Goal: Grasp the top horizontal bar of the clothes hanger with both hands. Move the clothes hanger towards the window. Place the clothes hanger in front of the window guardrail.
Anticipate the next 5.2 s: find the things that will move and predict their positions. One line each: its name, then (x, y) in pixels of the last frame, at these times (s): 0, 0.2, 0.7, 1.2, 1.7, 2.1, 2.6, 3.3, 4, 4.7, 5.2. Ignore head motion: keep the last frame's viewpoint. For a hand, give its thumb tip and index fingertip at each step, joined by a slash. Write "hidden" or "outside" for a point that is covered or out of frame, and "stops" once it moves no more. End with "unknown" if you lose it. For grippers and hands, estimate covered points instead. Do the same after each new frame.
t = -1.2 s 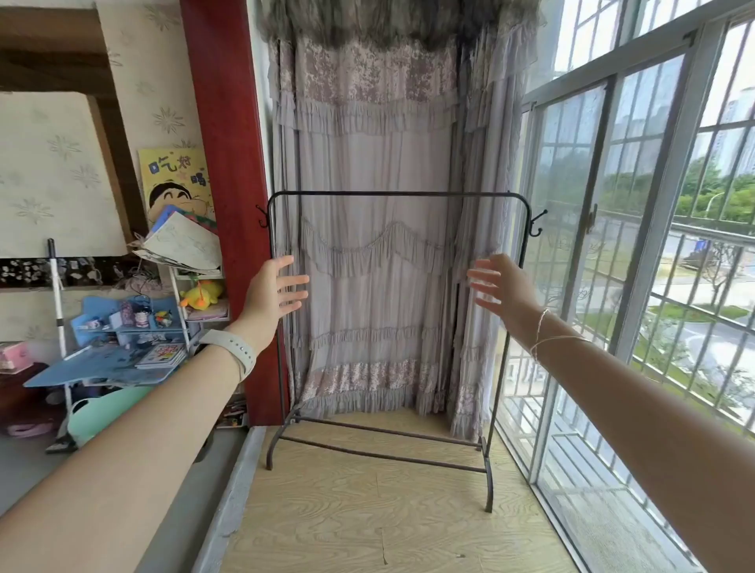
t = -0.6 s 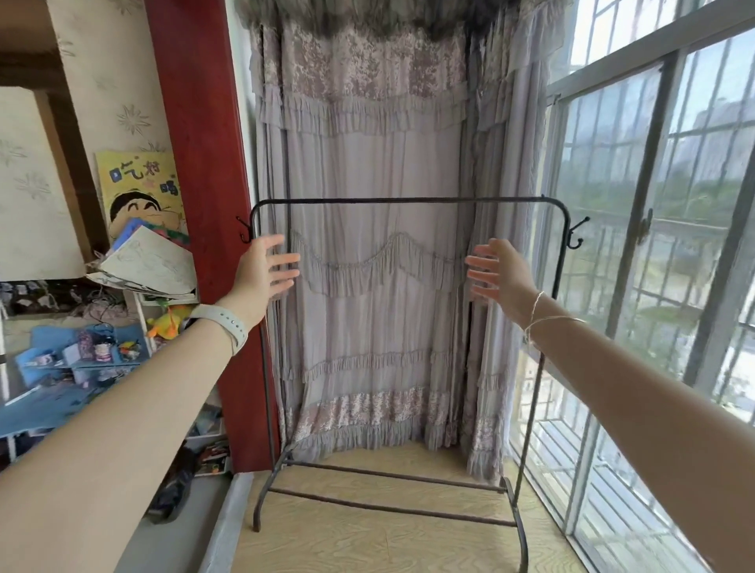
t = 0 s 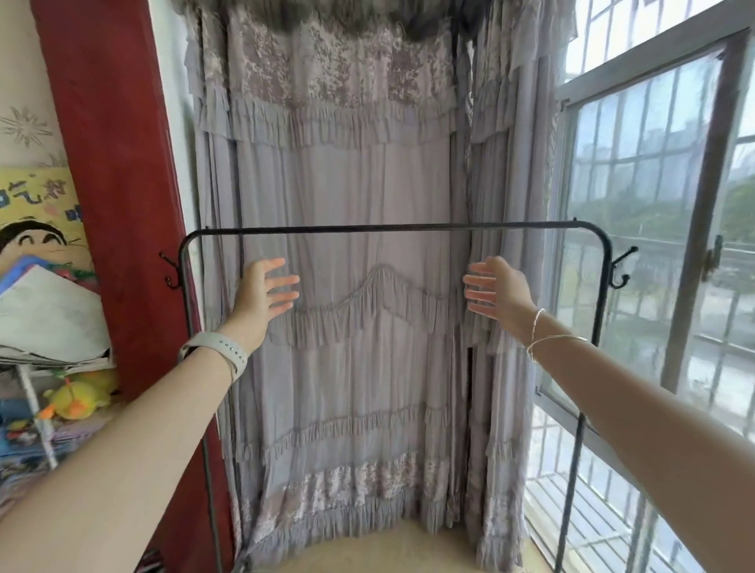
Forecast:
black metal clothes rack: (395, 227) (395, 227) (395, 227) (374, 230) (377, 231) (375, 229) (377, 229) (456, 230) (590, 232) (754, 234) outside
left hand: (274, 264)/(287, 262) (289, 236)/(301, 235) (303, 209)/(313, 210) (334, 228)/(329, 228) (344, 226)/(324, 235) (336, 225)/(318, 235) (328, 227)/(310, 237) (397, 228)/(379, 239) (519, 227)/(496, 239) (655, 227)/(620, 240) (740, 226)/(707, 236)
right hand: (485, 264)/(468, 270) (467, 235)/(455, 240) (417, 209)/(413, 213) (407, 224)/(422, 234) (411, 224)/(431, 234) (404, 223)/(424, 232) (396, 226)/(420, 236) (478, 226)/(504, 238) (632, 227)/(677, 248) outside outside

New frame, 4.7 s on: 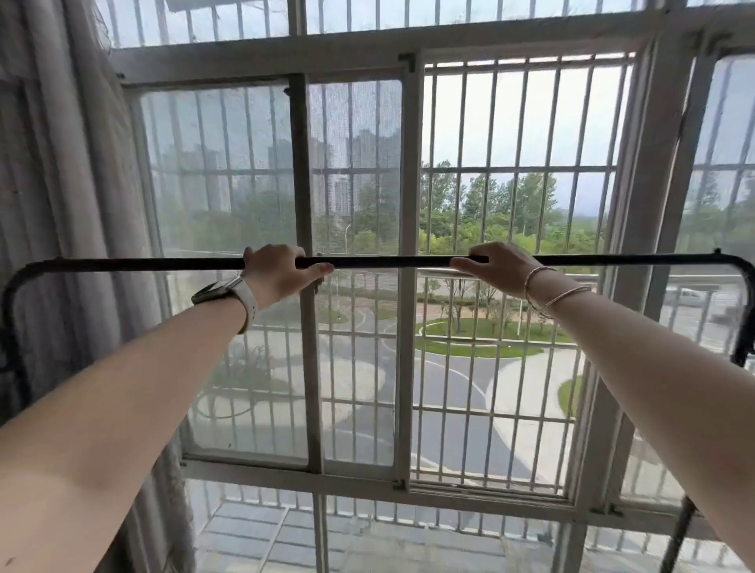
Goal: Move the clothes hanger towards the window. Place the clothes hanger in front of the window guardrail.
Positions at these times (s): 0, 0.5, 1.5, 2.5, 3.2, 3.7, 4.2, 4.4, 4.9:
black metal clothes rack: (383, 261) (433, 257) (424, 253) (388, 263) (368, 266) (397, 270) (421, 270) (418, 270) (439, 271)
left hand: (333, 263)/(297, 280) (385, 256)/(353, 264) (380, 251)/(350, 247) (325, 262)/(297, 274) (304, 266)/(282, 276) (335, 269)/(311, 269) (362, 270)/(334, 262) (349, 272)/(322, 261) (372, 272)/(344, 271)
right hand: (453, 262)/(479, 280) (495, 261)/(519, 275) (485, 254)/(503, 268) (457, 265)/(488, 284) (442, 268)/(476, 292) (481, 272)/(514, 293) (516, 270)/(544, 287) (500, 273)/(532, 296) (523, 273)/(559, 293)

